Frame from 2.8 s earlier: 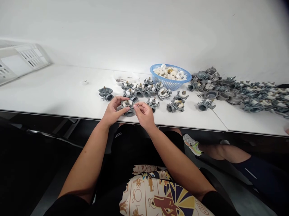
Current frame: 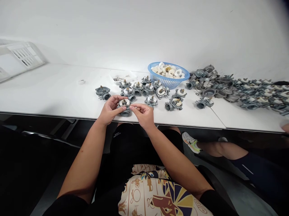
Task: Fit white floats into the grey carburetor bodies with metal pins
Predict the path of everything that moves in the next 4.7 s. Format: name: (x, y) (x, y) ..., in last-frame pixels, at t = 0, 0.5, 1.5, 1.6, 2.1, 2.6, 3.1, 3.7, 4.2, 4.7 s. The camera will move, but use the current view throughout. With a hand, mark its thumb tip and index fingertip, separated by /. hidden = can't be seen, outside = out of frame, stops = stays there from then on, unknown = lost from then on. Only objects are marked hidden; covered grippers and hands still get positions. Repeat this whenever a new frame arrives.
right hand: (130, 107)/(129, 107) (130, 106)/(129, 106) (129, 106)/(129, 106) (129, 106)/(128, 107) (128, 107)/(127, 106) (128, 107)/(130, 104) (127, 109)/(129, 99) (123, 113)/(128, 99) stops

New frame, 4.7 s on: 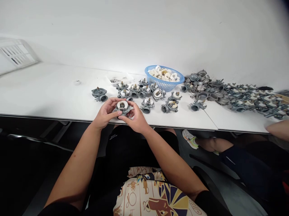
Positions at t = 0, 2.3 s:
grey carburetor body: (122, 109) (131, 119)
white plastic float: (122, 106) (131, 115)
left hand: (122, 111)/(121, 101) (116, 107)/(121, 104)
right hand: (119, 117)/(126, 102) (124, 131)/(129, 111)

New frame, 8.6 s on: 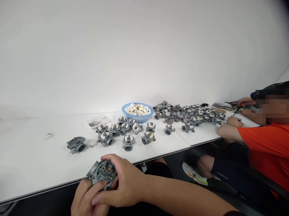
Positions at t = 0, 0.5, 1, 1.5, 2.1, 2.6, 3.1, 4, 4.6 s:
grey carburetor body: (103, 173) (94, 160) (96, 157) (98, 156) (102, 155) (103, 154) (105, 152) (104, 153) (98, 155)
white plastic float: hidden hidden hidden hidden hidden hidden hidden (141, 107) (107, 131)
right hand: outside/(101, 157) (96, 171)/(97, 152) (103, 165)/(96, 153) (106, 160)/(94, 154) (115, 155)/(103, 141) (146, 110)/(149, 111) (146, 115)/(146, 112) (139, 111)/(140, 105) (112, 147)/(113, 130)

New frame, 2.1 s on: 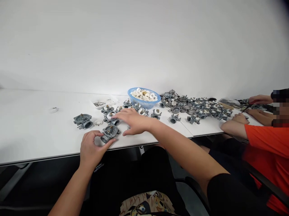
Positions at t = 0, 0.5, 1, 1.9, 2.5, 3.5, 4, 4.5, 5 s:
white plastic float: hidden hidden hidden (150, 92) (122, 107) (114, 139) (114, 139) (112, 123) (108, 127)
left hand: (114, 138)/(102, 136) (114, 137)/(102, 137) (113, 137)/(101, 136) (111, 138)/(102, 136) (107, 137)/(93, 128) (112, 144)/(107, 137) (107, 141)/(102, 130) (110, 140)/(104, 125) (115, 137)/(105, 123)
right hand: (123, 135)/(111, 119) (154, 96)/(156, 98) (153, 101)/(153, 98) (147, 95)/(149, 89) (126, 125)/(130, 107) (119, 155)/(119, 132) (116, 149)/(116, 141) (114, 129)/(114, 125) (115, 130)/(112, 129)

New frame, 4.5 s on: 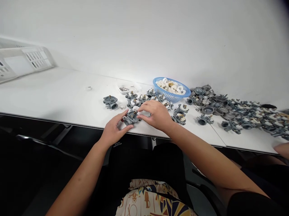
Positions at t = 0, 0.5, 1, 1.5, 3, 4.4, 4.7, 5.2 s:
grey carburetor body: (131, 118) (131, 118) (131, 118) (132, 119) (134, 123) (134, 118) stops
white plastic float: (136, 110) (132, 113) (132, 114) (133, 114) (134, 121) (134, 115) stops
small metal pin: hidden hidden hidden hidden hidden (132, 83) (147, 72) (140, 121)
left hand: (133, 126)/(128, 110) (137, 124)/(129, 109) (136, 123)/(132, 111) (134, 119)/(133, 111) (132, 126)/(132, 117) (135, 119)/(134, 112) stops
right hand: (137, 116)/(138, 113) (138, 117)/(136, 116) (137, 120)/(138, 108) (138, 120)/(138, 106) (171, 89)/(171, 87) (134, 84)/(134, 85) (147, 74)/(146, 81) (141, 122)/(139, 121)

